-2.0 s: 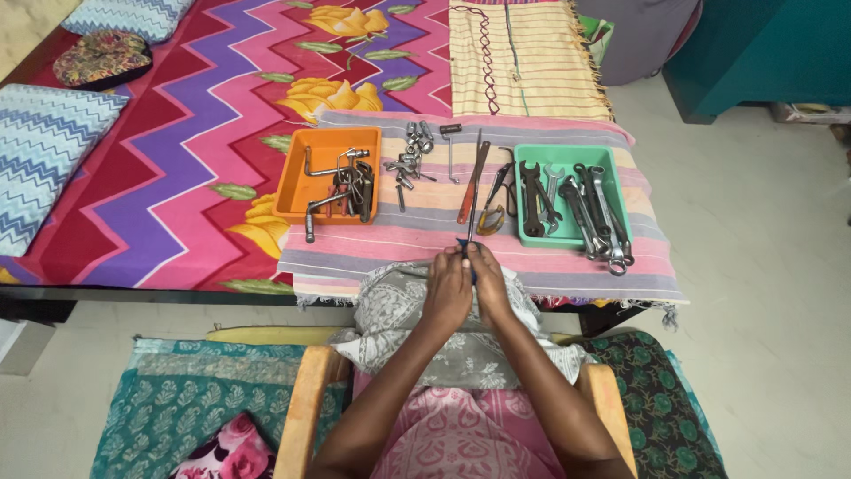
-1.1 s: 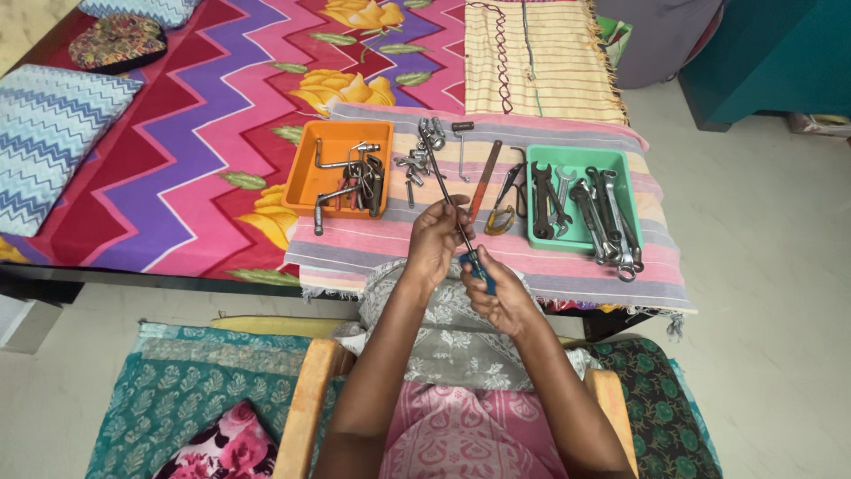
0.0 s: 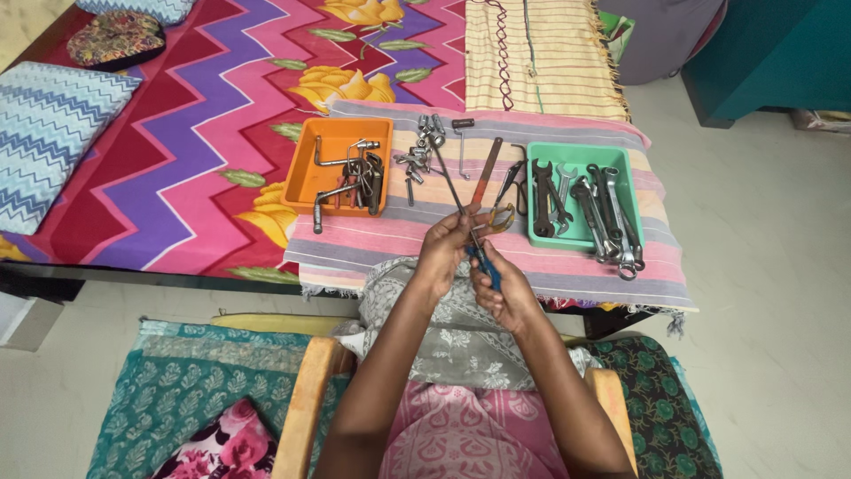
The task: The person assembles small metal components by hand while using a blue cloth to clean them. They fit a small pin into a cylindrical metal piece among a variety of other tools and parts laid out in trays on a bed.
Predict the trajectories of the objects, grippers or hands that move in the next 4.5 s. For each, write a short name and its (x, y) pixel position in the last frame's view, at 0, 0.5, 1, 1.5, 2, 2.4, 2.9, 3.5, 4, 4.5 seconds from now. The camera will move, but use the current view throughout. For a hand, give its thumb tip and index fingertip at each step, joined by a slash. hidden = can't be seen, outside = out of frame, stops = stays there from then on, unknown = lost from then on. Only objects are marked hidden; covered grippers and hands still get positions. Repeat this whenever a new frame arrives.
long screwdriver with dark green handle: (459, 208) (459, 211) (445, 224) (471, 234) (481, 222) (494, 213) (485, 212) (481, 231) (478, 252) (482, 255)
small blue cloth: (488, 269) (495, 269) (494, 255) (459, 273) (475, 261) (466, 248) (464, 253) (457, 240) (511, 215) (523, 215)
left hand: (466, 222)/(477, 212) (470, 229)/(477, 224) (460, 232)/(464, 233) (463, 238)/(483, 238) (461, 229)/(495, 226) (479, 237)/(504, 224) (471, 230)/(499, 228) (449, 239)/(449, 228) (449, 251)/(444, 240) (451, 254)/(449, 245)
right hand: (492, 245)/(477, 266) (491, 246)/(482, 265) (515, 244)/(486, 246) (460, 284)/(465, 270) (472, 275)/(485, 262) (485, 254)/(482, 244) (481, 260)/(480, 252) (465, 273)/(448, 251) (528, 229)/(516, 214) (546, 227)/(532, 210)

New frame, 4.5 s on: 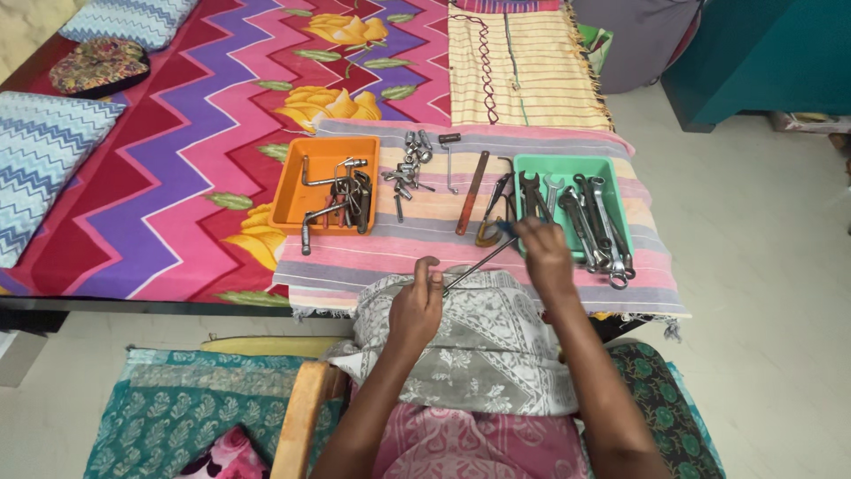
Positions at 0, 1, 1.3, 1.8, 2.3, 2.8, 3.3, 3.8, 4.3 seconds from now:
long screwdriver with dark green handle: (469, 271) (491, 269) (485, 257) (518, 240) (545, 231) (524, 227) (434, 217) (341, 203) (351, 193)
small blue cloth: (509, 230) (532, 233) (592, 241) (583, 259) (584, 253) (580, 257) (507, 252) (432, 237) (438, 239)
left hand: (438, 272)/(436, 263) (472, 274)/(462, 275) (478, 270)/(482, 283) (515, 266)/(516, 247) (567, 263)/(559, 239) (542, 263)/(539, 235) (445, 254)/(446, 236) (360, 229)/(355, 214) (365, 212)/(358, 202)
right hand: (533, 241)/(518, 225) (552, 242)/(539, 229) (594, 241)/(599, 234) (589, 259)/(588, 255) (590, 256)/(595, 252) (584, 259)/(590, 253) (513, 253)/(512, 250) (436, 235)/(436, 232) (443, 237)/(443, 232)

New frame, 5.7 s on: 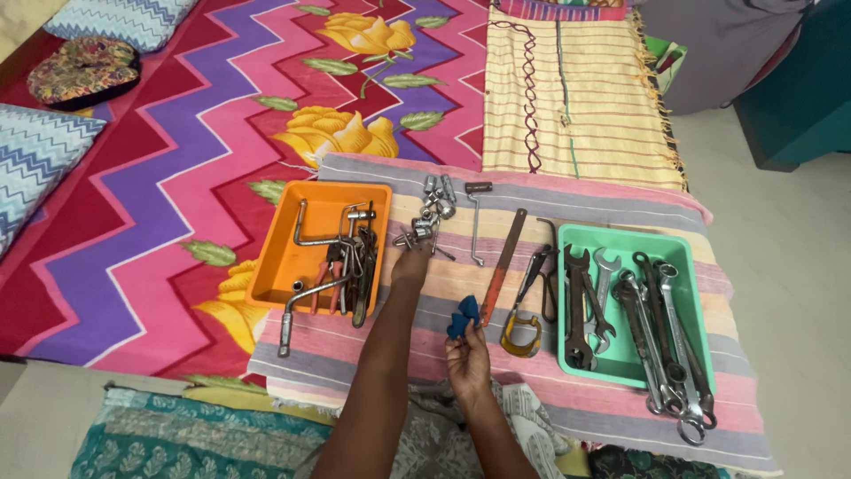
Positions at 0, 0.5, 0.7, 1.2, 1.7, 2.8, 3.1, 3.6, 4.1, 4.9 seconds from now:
small blue cloth: (463, 317) (462, 327) (465, 346) (509, 373) (526, 392) (510, 401) (467, 420) (456, 449) (519, 418) (505, 427)
flat silver open-ended spanner: (411, 241) (411, 286) (438, 324) (483, 389) (502, 426) (484, 432) (490, 418) (440, 434) (472, 438) (479, 453)
left hand: (423, 252)/(426, 245) (417, 283)/(419, 280) (411, 307)/(427, 301) (473, 413)/(475, 415) (491, 464)/(483, 467) (473, 468)/(472, 467) (454, 449)/(452, 457) (440, 450)/(446, 431) (445, 464)/(444, 459) (453, 475)/outside
right hand: (471, 321)/(469, 314) (471, 330)/(468, 324) (476, 350)/(469, 341) (516, 385)/(519, 369) (544, 401)/(536, 378) (526, 400)/(518, 384) (484, 417)/(474, 413) (449, 449)/(452, 437) (517, 411)/(515, 397) (519, 418)/(503, 402)

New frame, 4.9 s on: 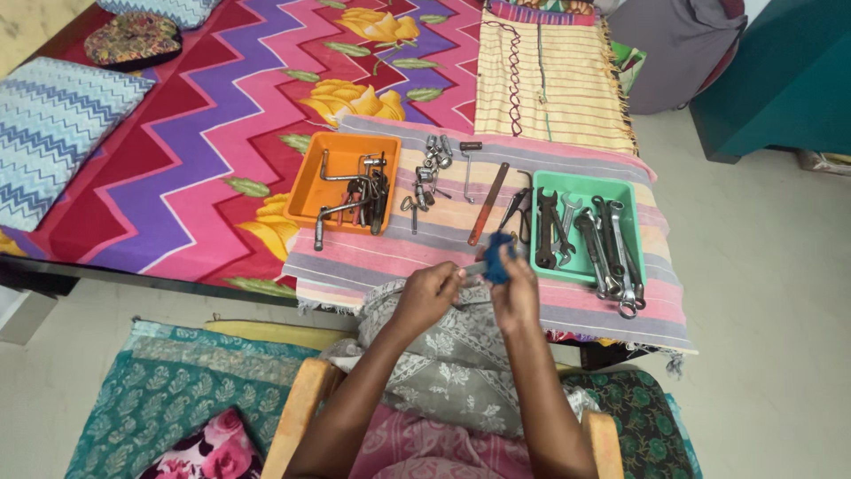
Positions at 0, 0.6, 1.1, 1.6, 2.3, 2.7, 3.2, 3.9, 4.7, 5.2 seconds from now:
small blue cloth: (497, 257) (508, 250) (494, 267) (478, 255) (482, 254) (494, 250) (474, 275) (476, 277) (473, 285) (470, 298)
flat silver open-ended spanner: (480, 267) (490, 266) (482, 254) (482, 251) (483, 251) (490, 249) (466, 261) (472, 264) stops
left hand: (464, 271)/(461, 282) (478, 278)/(467, 288) (460, 266)/(465, 274) (461, 266)/(466, 277) (464, 268)/(469, 276) (475, 273)/(480, 280) (456, 251)/(456, 233) (471, 251)/(470, 246) (469, 243)/(461, 241) (472, 251)/(464, 247)
right hand: (507, 247)/(496, 243) (521, 240)/(504, 235) (499, 258)/(493, 253) (482, 267)/(502, 243) (499, 259)/(487, 253) (502, 248)/(501, 241) (478, 272)/(482, 258) (473, 277)/(490, 248) (465, 281)/(485, 253) (466, 283)/(478, 258)

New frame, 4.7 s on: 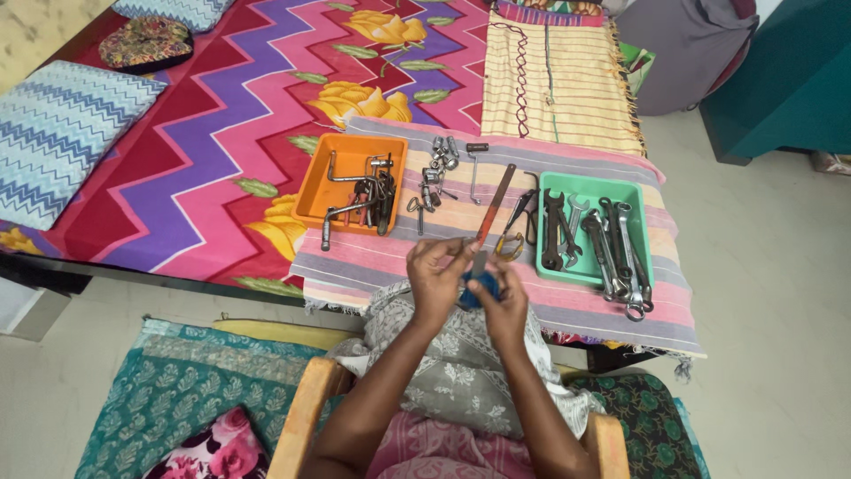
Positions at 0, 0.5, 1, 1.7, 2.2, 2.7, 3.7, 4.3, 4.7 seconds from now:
small blue cloth: (479, 289) (475, 301) (467, 300) (470, 299) (474, 271) (475, 261) (471, 267) (450, 265) (471, 297)
flat silver open-ended spanner: (479, 266) (481, 271) (473, 268) (406, 233) (359, 209) hidden hidden hidden hidden
metal pin with oval loop handle: (416, 205) (416, 205) (416, 205) (416, 205) (416, 205) (416, 205) (431, 214) (451, 253) (458, 290)
left hand: (475, 247)/(467, 244) (478, 254)/(470, 250) (465, 248)/(461, 244) (410, 252)/(408, 238) (360, 215)/(357, 205) (379, 219)/(378, 199) (420, 202)/(420, 200) (448, 246)/(454, 244) (456, 254)/(465, 255)
right hand: (471, 285)/(491, 256) (472, 286)/(484, 261) (466, 286)/(472, 268) (468, 282)/(476, 281) (482, 256)/(483, 258) (482, 253)/(482, 249) (479, 256)/(474, 255) (452, 262)/(456, 256) (470, 275)/(456, 280)

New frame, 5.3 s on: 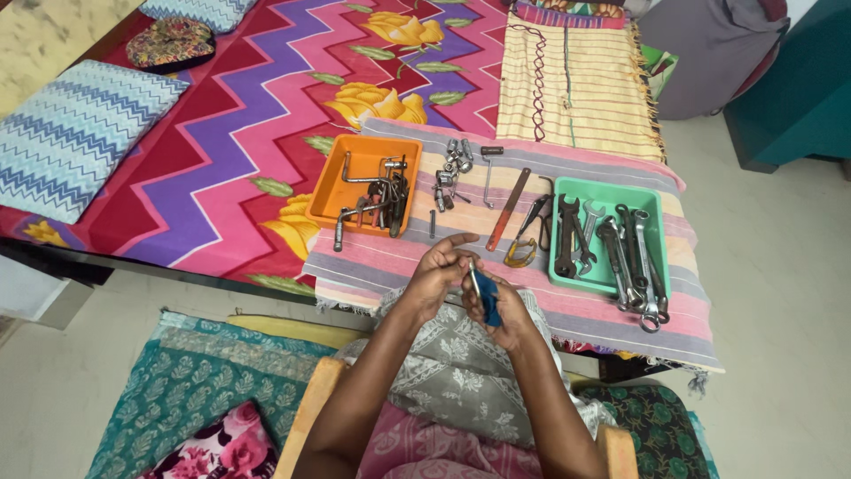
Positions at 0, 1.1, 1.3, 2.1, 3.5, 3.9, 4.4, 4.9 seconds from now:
small blue cloth: (487, 298) (501, 278) (505, 270) (490, 275) (490, 273) (504, 261) (490, 256) (501, 256)
metal pin with oval loop handle: (475, 279) (490, 264) (495, 273) (483, 265) (484, 269) (495, 259) stops
left hand: (471, 263)/(476, 240) (477, 268)/(473, 259) (475, 286)/(479, 274) (462, 264)/(472, 257) (478, 263)/(476, 283) stops
right hand: (479, 275)/(469, 281) (515, 255)/(498, 266) (520, 254)/(503, 256) (504, 263)/(495, 261) (502, 265)/(500, 254) (518, 254)/(502, 249) (501, 259)/(497, 244) (500, 259)/(492, 254)

